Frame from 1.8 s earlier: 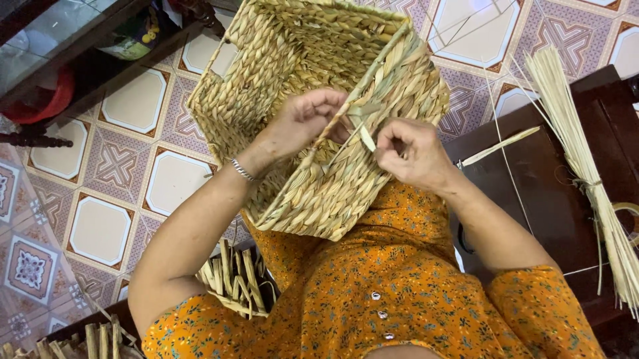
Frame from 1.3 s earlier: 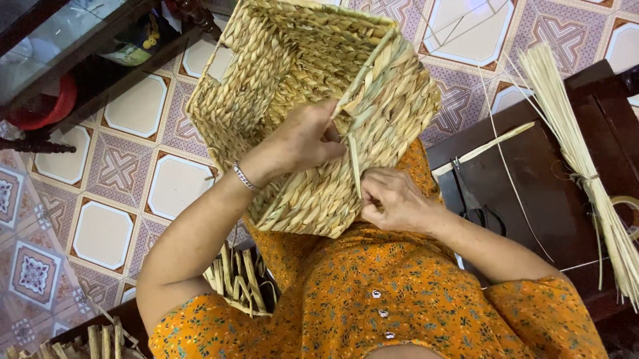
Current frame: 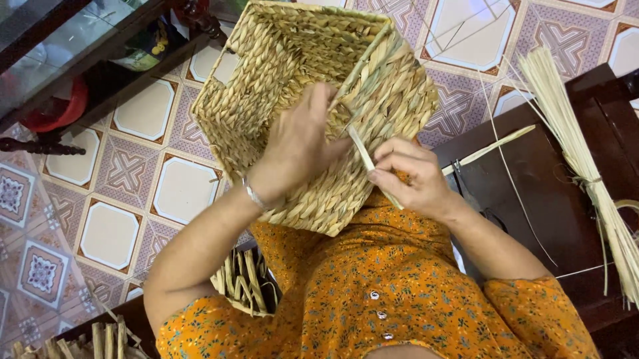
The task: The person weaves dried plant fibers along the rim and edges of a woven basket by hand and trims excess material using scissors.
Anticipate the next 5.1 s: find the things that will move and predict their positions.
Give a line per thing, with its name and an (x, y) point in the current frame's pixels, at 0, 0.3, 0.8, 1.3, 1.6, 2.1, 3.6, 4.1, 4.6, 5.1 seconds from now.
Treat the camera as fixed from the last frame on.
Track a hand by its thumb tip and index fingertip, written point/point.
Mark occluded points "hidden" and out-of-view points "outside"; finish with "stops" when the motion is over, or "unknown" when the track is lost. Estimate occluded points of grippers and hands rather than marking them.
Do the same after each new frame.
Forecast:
flat dried fiber strip: (363, 154) (322, 161) (325, 102) (330, 113) (338, 115) (336, 121) (353, 150) (347, 155) (348, 166) (315, 143)
left hand: (347, 137)/(332, 102) (329, 123)/(328, 122) (296, 139)/(307, 105) (322, 112)/(328, 99) (336, 120)/(336, 112) (303, 110)/(316, 96) (323, 120)/(332, 106) (342, 189)/(348, 167) (344, 203)/(350, 189) (299, 141)/(296, 155)
right hand: (369, 174)/(372, 177) (361, 146)/(360, 147) (341, 154)/(339, 126) (332, 164)/(340, 129) (339, 162)/(336, 128) (349, 160)/(346, 139) (369, 164)/(375, 165) (365, 201)/(371, 200) (360, 134)/(344, 132) (362, 148)/(346, 139)

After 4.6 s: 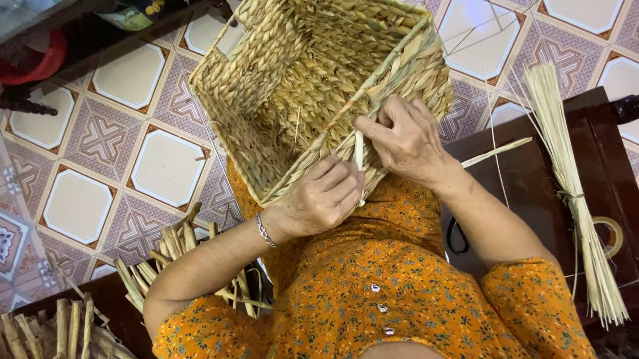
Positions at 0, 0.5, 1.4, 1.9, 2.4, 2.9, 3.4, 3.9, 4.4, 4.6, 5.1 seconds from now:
flat dried fiber strip: (359, 155) (329, 129) (325, 111) (335, 120) (337, 119) (348, 123) (361, 161) (354, 151) (332, 144) (331, 132) (329, 129)
left hand: (353, 192)/(360, 177) (314, 125)/(308, 139) (318, 112)/(327, 109) (314, 131)/(320, 113) (326, 121)/(334, 113) (344, 133)/(345, 121) (321, 143)/(325, 126) (347, 187)/(354, 173) (320, 140)/(308, 149) (312, 123)/(316, 127) (327, 127)/(340, 95)
right hand: (372, 124)/(357, 121) (371, 140)/(358, 128) (366, 145)/(354, 127) (360, 149)/(348, 138) (364, 153)/(347, 141) (351, 149)/(359, 138) (379, 181)/(382, 183) (373, 137)/(367, 129) (359, 146)/(352, 139) (349, 154)/(342, 139) (338, 168)/(342, 135)

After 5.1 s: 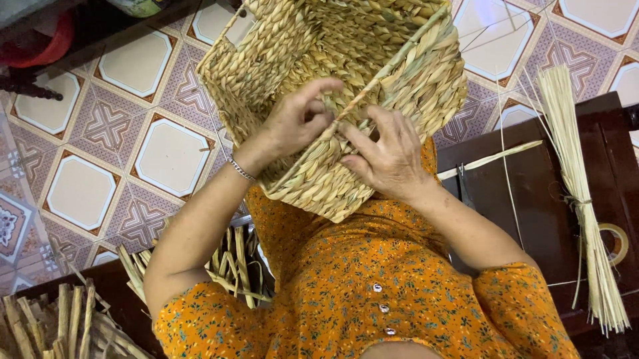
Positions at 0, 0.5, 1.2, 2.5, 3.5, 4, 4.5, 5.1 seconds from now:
flat dried fiber strip: (333, 120) (343, 130) (346, 130) (348, 132) (340, 133) (341, 134) (344, 137) (349, 152)
left hand: (332, 118)/(346, 85) (329, 127)/(335, 123) (335, 132)/(338, 128) (340, 125)/(333, 130) (331, 135)/(341, 124) (331, 131)/(339, 127) (336, 139)/(338, 135) (327, 134)/(340, 127)
right hand: (342, 160)/(348, 127) (350, 157)/(354, 142) (349, 151)/(360, 141) (363, 145)/(353, 136) (362, 155)/(355, 146) (361, 155)/(352, 139) (348, 149)/(359, 140) (354, 159)/(358, 158)

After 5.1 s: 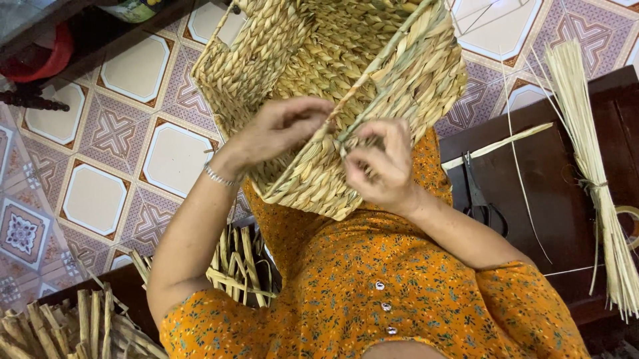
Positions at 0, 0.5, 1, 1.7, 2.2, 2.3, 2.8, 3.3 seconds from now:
flat dried fiber strip: (343, 150) (344, 150) (339, 150) (339, 144) (336, 144) (332, 145) stops
left hand: (320, 132)/(334, 123) (336, 169)/(319, 151) (321, 162)/(316, 145) (337, 163)/(317, 155) (323, 160)/(319, 149) (322, 161)/(323, 146) (323, 160)/(317, 148) (319, 159)/(315, 147)
right hand: (349, 156)/(353, 154) (349, 150)/(351, 152) (341, 150)/(347, 149) (347, 146)/(350, 143) (341, 149)/(344, 146) (340, 147)/(339, 149) (331, 162)/(332, 155) (338, 165)/(331, 155)

